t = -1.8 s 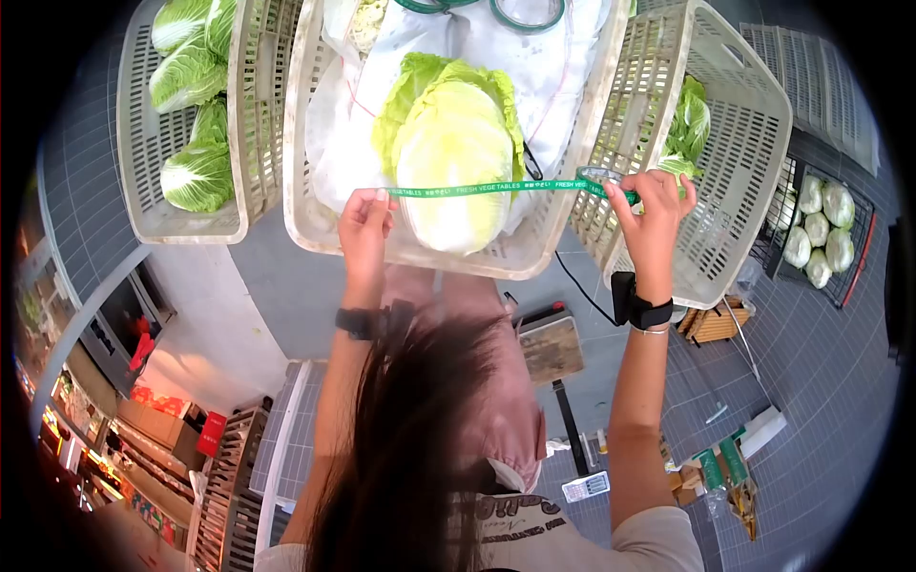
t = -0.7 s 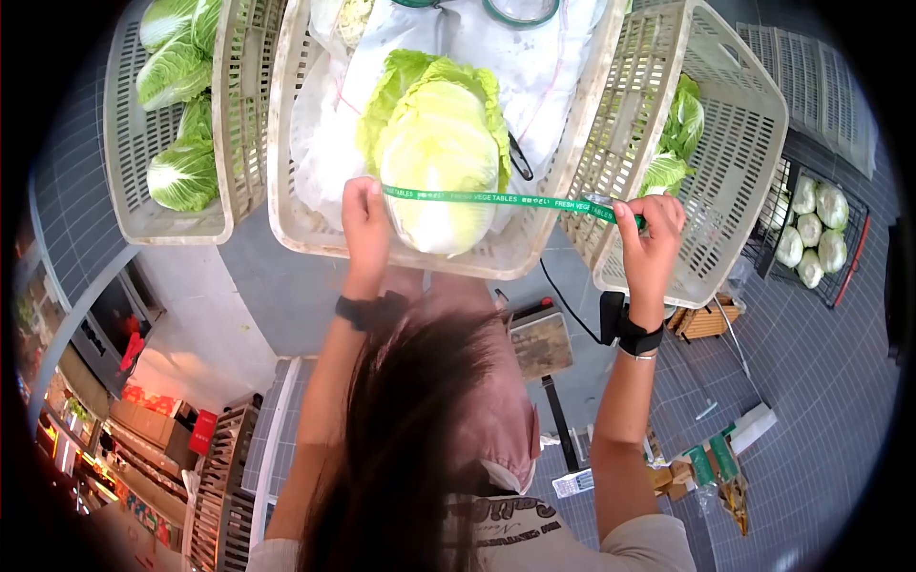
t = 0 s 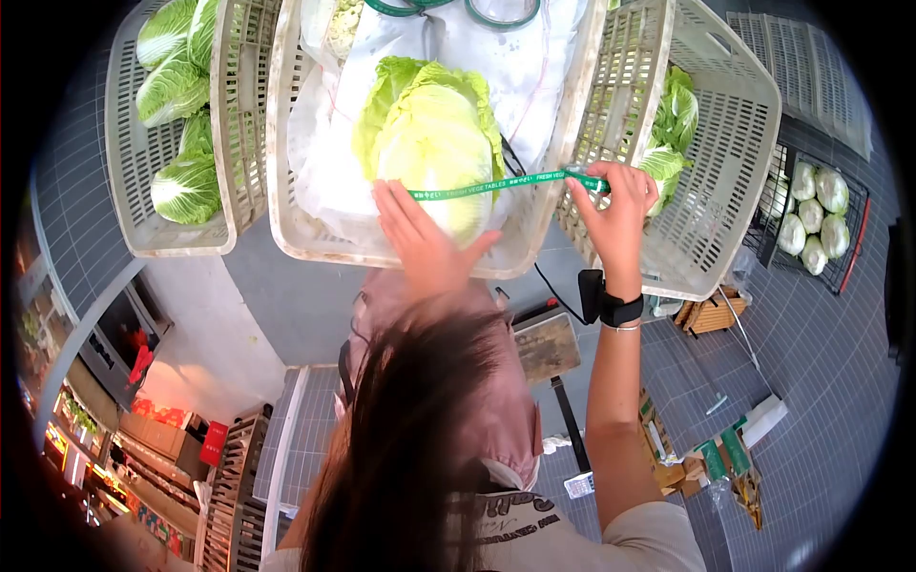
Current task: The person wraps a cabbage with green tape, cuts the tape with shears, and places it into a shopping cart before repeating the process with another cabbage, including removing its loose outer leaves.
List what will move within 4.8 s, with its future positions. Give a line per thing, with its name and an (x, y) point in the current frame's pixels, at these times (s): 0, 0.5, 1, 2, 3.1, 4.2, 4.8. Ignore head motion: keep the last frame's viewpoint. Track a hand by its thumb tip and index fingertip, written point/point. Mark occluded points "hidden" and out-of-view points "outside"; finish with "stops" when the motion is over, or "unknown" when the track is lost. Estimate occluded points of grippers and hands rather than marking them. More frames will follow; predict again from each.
napa cabbage: (434, 147) (412, 144) (405, 149) (394, 138) (382, 151) (324, 163) (423, 138)
green tape roll: (587, 179) (531, 148) (497, 147) (489, 170) (480, 170) (381, 115) (444, 148)
left hand: (477, 223)/(397, 182) (421, 200)/(348, 153) (401, 207)/(344, 153) (425, 188)/(334, 142) (395, 218)/(315, 160) (293, 216)/(276, 173) (385, 154)/(403, 141)
right hand: (574, 184)/(592, 177) (523, 166)/(541, 147) (485, 162)/(508, 152) (476, 188)/(490, 171) (480, 170)/(486, 170) (413, 146)/(396, 136) (475, 145)/(474, 133)

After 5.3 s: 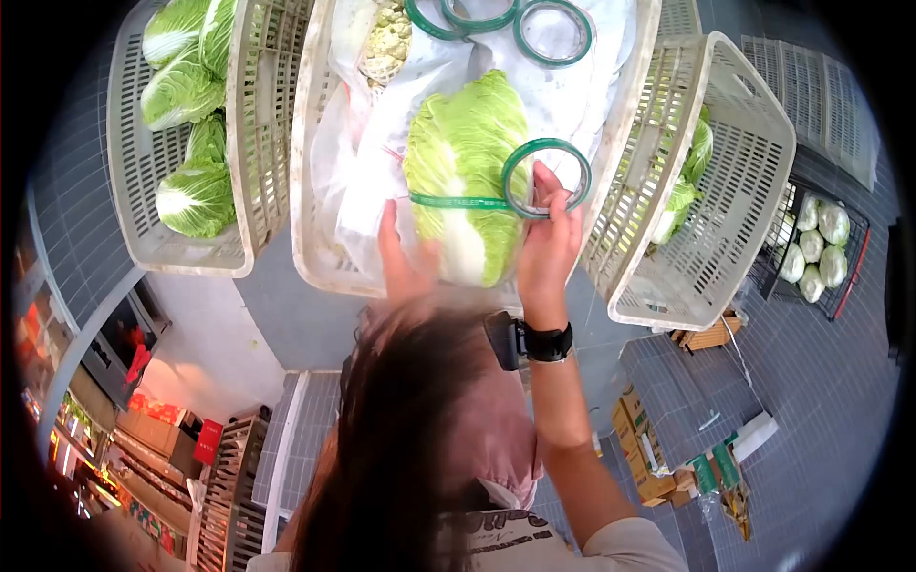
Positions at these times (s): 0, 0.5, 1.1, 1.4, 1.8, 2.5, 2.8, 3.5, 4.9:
napa cabbage: (465, 179) (459, 173) (462, 186) (464, 187) (462, 188) (489, 201) (496, 209) (465, 195) (508, 212)
green tape roll: (545, 179) (455, 270) (570, 214) (551, 208) (552, 201) (544, 235) (553, 252) (492, 264) (484, 231)
left hand: (427, 237)/(390, 203) (485, 239)/(405, 198) (471, 243)/(389, 198) (470, 248)/(401, 190) (469, 247)/(408, 185) (422, 183)/(484, 183) (429, 212)/(418, 190) (495, 270)/(403, 241) (452, 234)/(464, 208)
right hand: (563, 194)/(549, 171) (495, 263)/(493, 248) (591, 208)/(590, 196) (547, 203)/(548, 195) (538, 194)/(518, 184) (556, 228)/(565, 206) (567, 242)/(570, 217) (518, 256)/(519, 239) (546, 219)/(550, 215)

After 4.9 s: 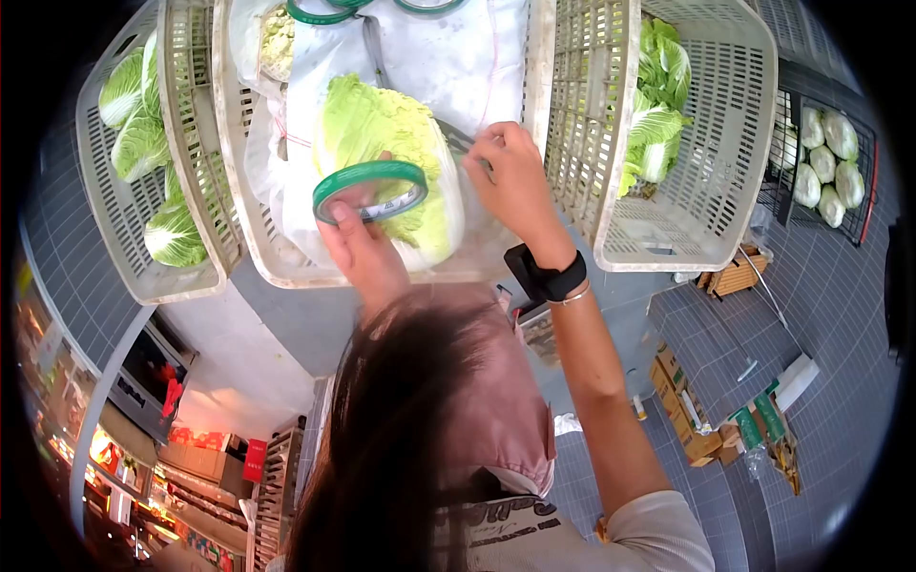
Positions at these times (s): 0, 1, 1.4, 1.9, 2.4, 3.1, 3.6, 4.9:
napa cabbage: (394, 164) (391, 170) (393, 169) (389, 168) (388, 158) (392, 146) (404, 148) (400, 163)
green tape roll: (371, 192) (333, 196) (334, 185) (325, 190) (298, 169) (330, 177) (399, 207) (503, 188)
left hand: (330, 203)/(348, 174) (305, 204)/(332, 185) (304, 192)/(333, 174) (304, 193)/(327, 178) (289, 176)/(313, 161) (300, 162)/(329, 122) (410, 203)/(366, 172) (424, 198)/(331, 147)
right hand: (471, 165)/(476, 159) (451, 184)/(465, 159) (458, 180)/(466, 154) (460, 166)/(461, 174) (446, 200)/(450, 200) (390, 231)/(392, 186) (440, 211)/(445, 186) (533, 200)/(536, 177)

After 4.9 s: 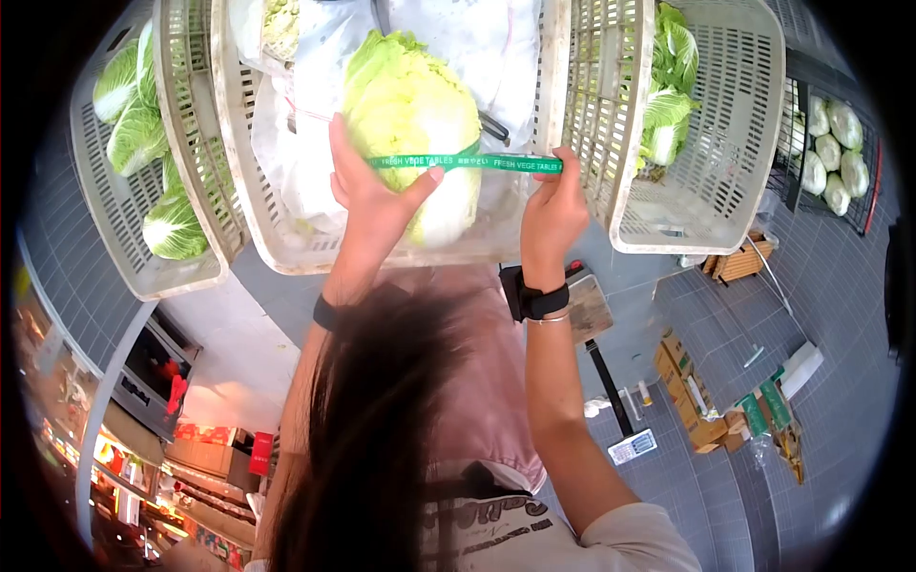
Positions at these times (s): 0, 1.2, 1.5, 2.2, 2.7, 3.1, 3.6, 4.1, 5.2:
napa cabbage: (415, 137) (401, 134) (418, 146) (426, 149) (433, 139) (426, 139) (427, 148) (431, 146) (388, 132)
green tape roll: (521, 164) (486, 129) (493, 197) (408, 268) (426, 268) (473, 256) (362, 302) (488, 257) (411, 156)
small black shears: (494, 127) (494, 127) hidden hidden hidden hidden hidden hidden (469, 116)
left hand: (442, 173)/(339, 122) (400, 159)/(327, 121) (365, 175)/(349, 128) (388, 206)/(337, 171) (441, 238)/(335, 193) (432, 233)/(339, 208) (430, 248)/(359, 220) (431, 244)/(353, 211) (385, 158)/(383, 129)
right hand: (553, 177)/(556, 153) (488, 129)/(470, 122) (523, 184)/(517, 150) (419, 294)/(421, 267) (444, 262)/(452, 250) (500, 260)/(497, 247) (401, 331)/(375, 304) (533, 274)/(515, 254) (494, 151)/(492, 109)

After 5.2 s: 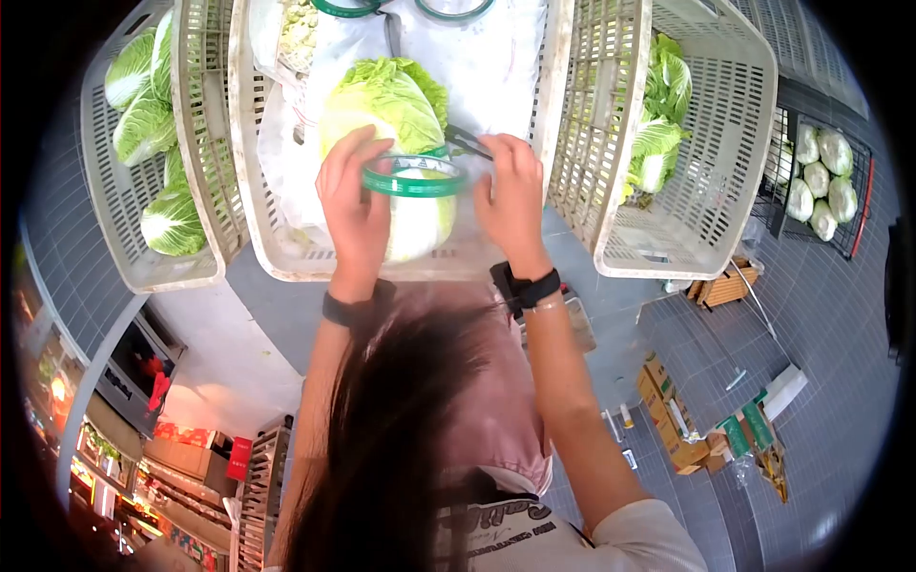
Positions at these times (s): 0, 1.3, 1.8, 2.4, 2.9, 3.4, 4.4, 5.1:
napa cabbage: (391, 150) (412, 173) (412, 173) (412, 173) (412, 173) (412, 173) (400, 169) (330, 309)
green tape roll: (414, 176) (525, 140) (520, 139) (517, 135) (517, 109) (380, 51) stops
small black shears: (468, 142) (499, 222) (501, 198) (490, 177) (485, 176) (504, 140) stops
left hand: (389, 176)/(390, 150) (555, 166)/(559, 146) (552, 162)/(554, 146) (533, 147)/(548, 150) (532, 124)/(549, 123) (353, 169)/(331, 130) (400, 218)/(346, 182) (211, 392)/(295, 323)
right hand: (490, 176)/(490, 137) (513, 240)/(510, 239) (523, 214)/(510, 226) (512, 185)/(499, 199) (504, 190)/(496, 207) (462, 208)/(485, 188) (453, 201)/(471, 183) (420, 512)/(503, 436)

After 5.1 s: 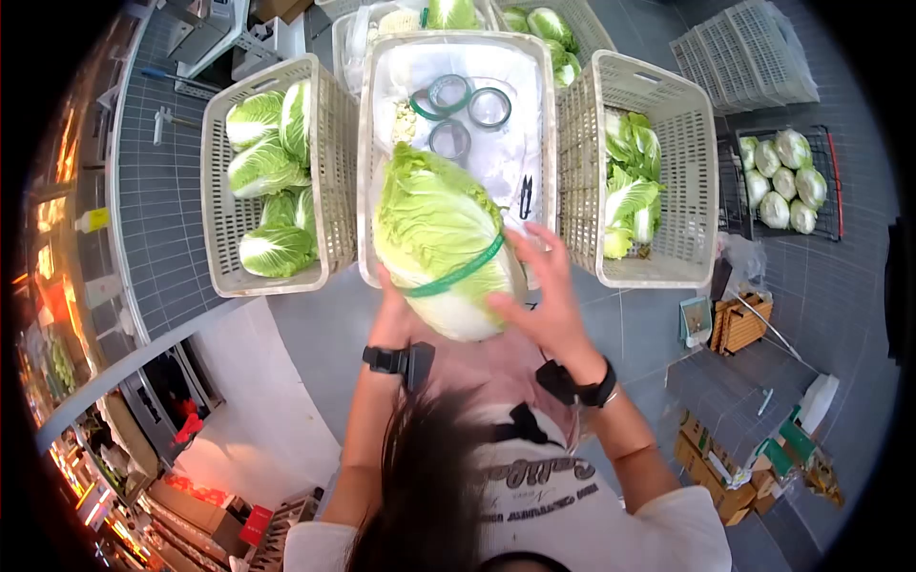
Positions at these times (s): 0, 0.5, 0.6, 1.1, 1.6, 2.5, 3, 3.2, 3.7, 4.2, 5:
napa cabbage: (444, 240) (491, 259) (481, 264) (553, 280) (756, 352) (808, 317) (799, 215) (784, 178) (730, 161) (728, 159) (766, 156)
left hand: (381, 249)/(436, 226) (404, 238)/(451, 234) (393, 252)/(424, 237) (519, 301)/(554, 293) (760, 381)/(750, 356) (816, 303)/(808, 306) (806, 199)/(799, 203) (796, 164)/(791, 174) (716, 144)/(714, 150) (710, 155)/(706, 152) (774, 199)/(769, 188)
right hand: (498, 285)/(530, 225) (570, 269)/(522, 255) (560, 276)/(509, 260) (685, 320)/(633, 279) (786, 378)/(773, 356) (822, 338)/(815, 321) (816, 225)/(810, 211) (794, 192)/(786, 180) (746, 167)/(737, 158) (735, 168)/(726, 165) (777, 184)/(774, 181)

